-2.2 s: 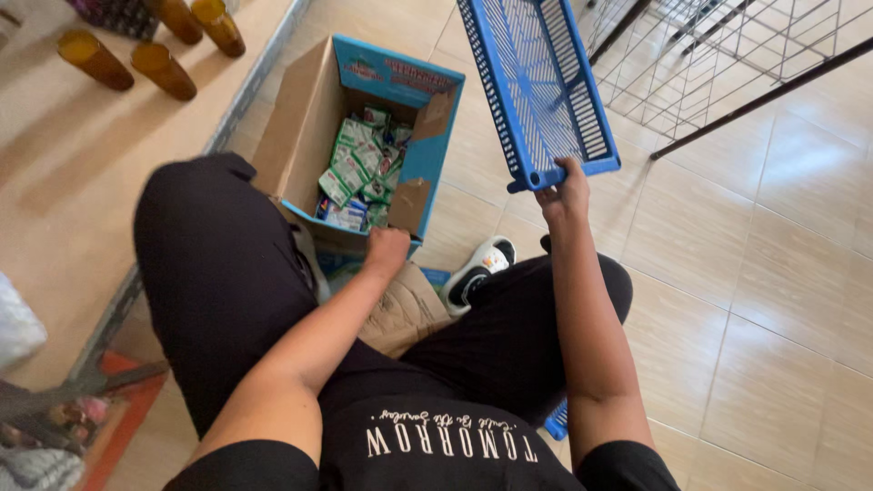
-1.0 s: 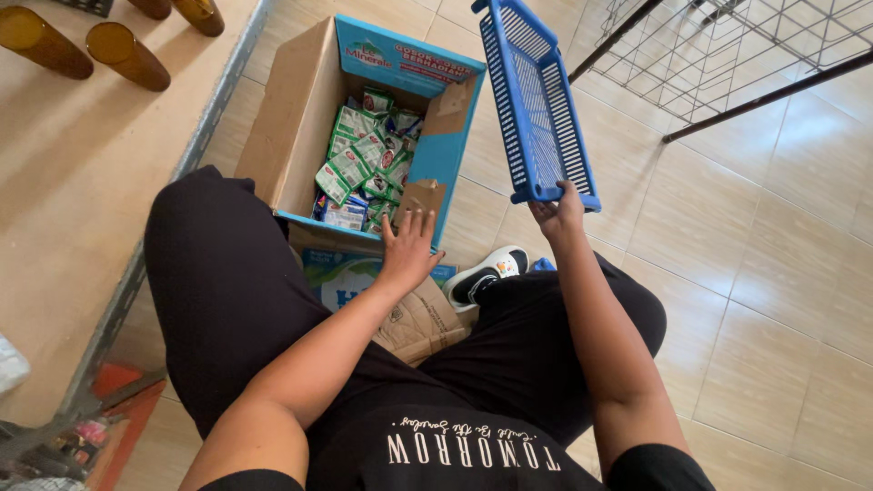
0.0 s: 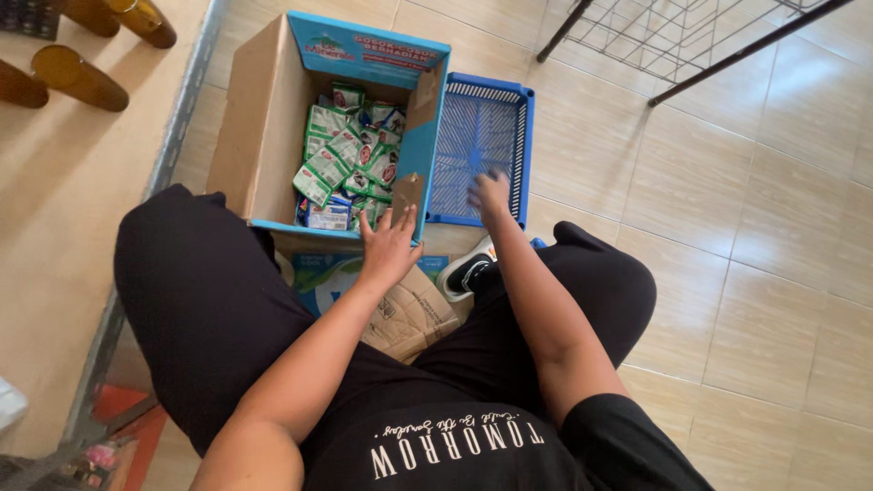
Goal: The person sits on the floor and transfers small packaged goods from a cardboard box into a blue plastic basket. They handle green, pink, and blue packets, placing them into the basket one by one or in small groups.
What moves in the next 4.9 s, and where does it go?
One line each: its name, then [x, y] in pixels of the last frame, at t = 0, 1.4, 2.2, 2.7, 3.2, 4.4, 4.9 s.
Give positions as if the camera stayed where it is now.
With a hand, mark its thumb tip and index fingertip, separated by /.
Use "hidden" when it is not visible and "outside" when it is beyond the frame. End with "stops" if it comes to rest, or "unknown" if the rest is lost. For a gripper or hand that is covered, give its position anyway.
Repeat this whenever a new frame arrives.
green and white sachet strip: [327, 161] [327, 161] [317, 121] [377, 159] [363, 172] [333, 169] [401, 173]
left hand: [421, 246]/[411, 204] [274, 140]/[256, 122] [272, 127]/[253, 107] [356, 170]/[346, 124] [328, 150]/[337, 131] [315, 142]/[310, 105] [372, 184]/[378, 161]
right hand: [478, 179]/[488, 170] [360, 162]/[337, 140] [322, 91]/[318, 86] [404, 147]/[410, 120] [379, 184]/[383, 147] [381, 203]/[365, 192] [431, 136]/[433, 85]

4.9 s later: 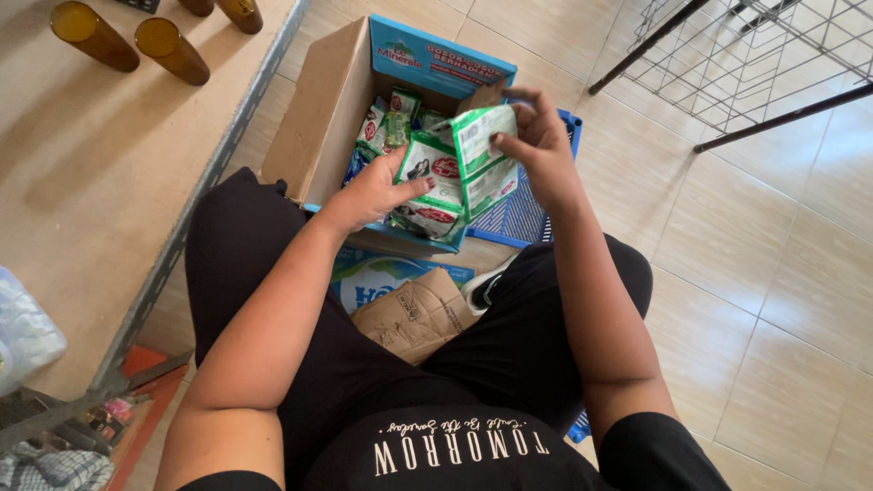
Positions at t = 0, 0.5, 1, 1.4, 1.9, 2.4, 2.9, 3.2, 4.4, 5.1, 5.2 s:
green and white sachet strip: [457, 170] [417, 167] [381, 164] [507, 89] [439, 168] [463, 151] [498, 119] [530, 122] [464, 159] [566, 132] [558, 147]
left hand: [427, 178]/[435, 157] [382, 131]/[393, 141] [330, 114]/[352, 113] [425, 167]/[438, 157] [418, 158]/[405, 140] [439, 168]/[446, 154] [438, 178]/[435, 157] [426, 168]/[423, 158] [399, 133]/[445, 147] [366, 133]/[372, 125] [357, 130]/[363, 123]
right hand: [493, 138]/[503, 91] [440, 169]/[447, 132] [405, 221]/[400, 216] [560, 95]/[524, 69] [445, 175]/[448, 168] [481, 139]/[476, 127] [534, 112]/[529, 93] [592, 107]/[581, 85] [485, 149]/[481, 135] [576, 117]/[588, 104] [584, 127]/[605, 116]

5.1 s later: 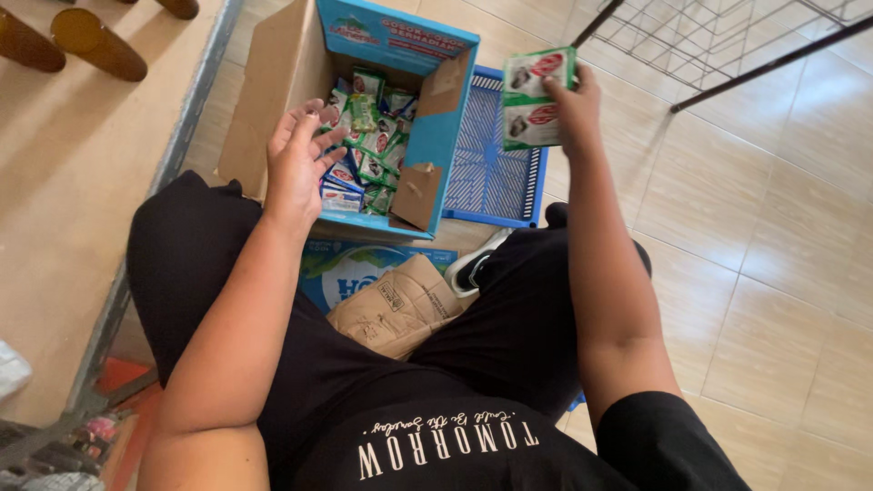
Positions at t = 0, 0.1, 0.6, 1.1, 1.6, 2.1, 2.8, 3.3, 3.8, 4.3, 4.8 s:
green and white sachet strip: [537, 98] [530, 115] [502, 153] stops
small light green packet: [363, 113] [363, 113] [363, 113] [363, 113] [362, 111] [335, 71] [443, 87] [524, 162] [468, 168] stops
green and white sachet strip: hidden hidden hidden [328, 91] [328, 90] [277, 37] [379, 136] [361, 175] [374, 183] [338, 277] [91, 392]
left hand: [312, 117]/[319, 107] [301, 114]/[309, 105] [308, 120]/[307, 109] [293, 106]/[294, 94] [290, 101]/[290, 89] [304, 96]/[296, 82] [349, 114]/[321, 76] [314, 116]/[296, 86] [347, 126]/[338, 93] [375, 140]/[365, 101] [369, 147]/[373, 125]
right hand: [546, 84]/[559, 67] [556, 93]/[577, 80] [383, 105]/[379, 87] [366, 110]/[387, 102] [357, 131]/[375, 107] [329, 94]/[330, 80] [430, 120]/[433, 98] [512, 173]/[520, 163] [474, 113]/[478, 88] [419, 156]/[421, 152] [449, 116]/[442, 114]

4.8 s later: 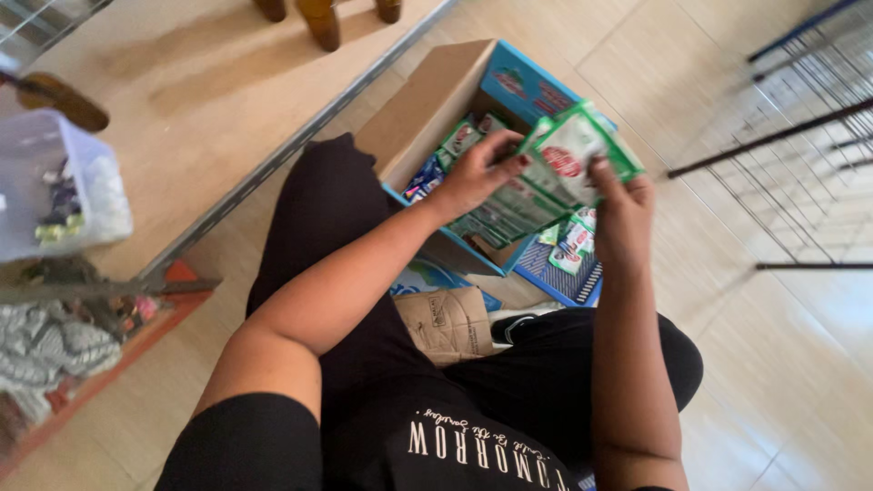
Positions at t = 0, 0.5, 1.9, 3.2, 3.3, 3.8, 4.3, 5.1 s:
green and white sachet strip: [552, 175] [557, 114] [518, 163] [547, 162] [546, 161] [597, 158] [547, 174] [584, 149]
left hand: [523, 165]/[528, 151] [512, 158]/[494, 124] [456, 114]/[486, 115] [525, 140]/[513, 111] [519, 138]/[514, 124] [537, 187]/[536, 175] [502, 137]/[529, 143] [517, 154]/[530, 161]
right hand: [601, 166]/[595, 162] [659, 117]/[634, 90] [507, 172]/[514, 149] [542, 162]/[543, 152] [543, 158]/[542, 147] [628, 147]/[633, 130] [567, 150]/[573, 146] [618, 152]/[620, 138]

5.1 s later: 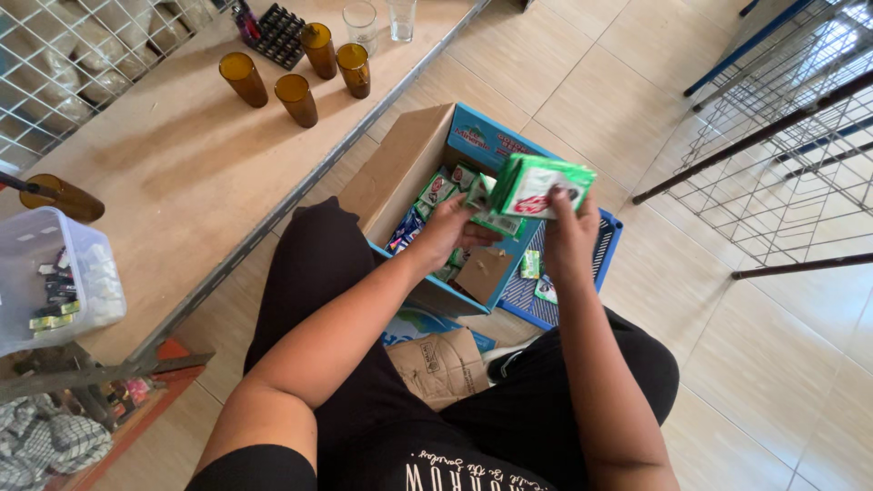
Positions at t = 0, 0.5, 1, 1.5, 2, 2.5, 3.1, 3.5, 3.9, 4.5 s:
green and white sachet strip: [532, 191] [488, 206] [503, 200] [615, 230] [555, 253] stops
green and white sachet strip: hidden hidden hidden hidden hidden hidden [477, 180] [470, 185] [465, 190] [456, 175]
left hand: [477, 200]/[491, 204] [446, 171]/[487, 181] [484, 198]/[485, 197] [459, 200]/[462, 190] [445, 195]/[445, 187] [438, 199]/[435, 187] [432, 187]/[429, 178] [432, 186]/[429, 178] [431, 190]/[429, 180] [439, 192]/[438, 183]
right hand: [561, 191]/[562, 178] [497, 208]/[517, 175] [515, 202]/[514, 190] [616, 230]/[627, 231] [605, 251]/[637, 261] [469, 197]/[487, 171] [440, 242]/[457, 220] [455, 215]/[466, 208] [458, 216]/[467, 211] [454, 192]/[457, 191]

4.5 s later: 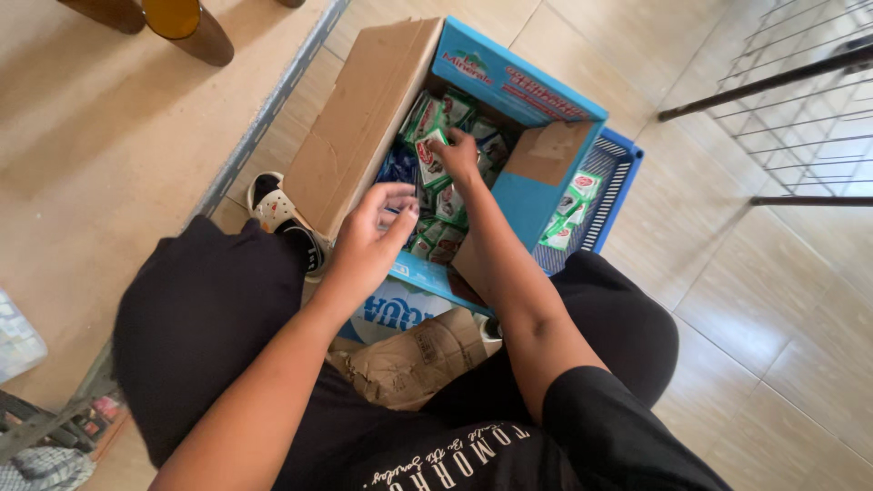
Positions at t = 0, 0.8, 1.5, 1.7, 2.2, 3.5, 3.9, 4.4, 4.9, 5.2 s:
green and white sachet strip: [436, 166] hidden [833, 477] outside [826, 350] [697, 298] outside stops
wide green and white sachet strip: [430, 130] [455, 231] [448, 178] [447, 189] [450, 187] [462, 193] [494, 224] [558, 233] [519, 216] [518, 215]
left hand: [413, 214]/[411, 193] [496, 290]/[498, 258] [474, 223]/[466, 213] [482, 239]/[475, 233] [491, 245]/[481, 242] [498, 249]/[480, 248] [530, 280]/[509, 277] [526, 329]/[526, 293] [491, 226]/[501, 230] [493, 235]/[506, 225]
right hand: [431, 144]/[435, 141] [552, 396]/[538, 363] [833, 300]/[857, 283] outside outside [751, 239]/[761, 230] [569, 296]/[567, 244] [678, 296]/[667, 261] [566, 296]/[577, 256] [559, 303]/[611, 254]

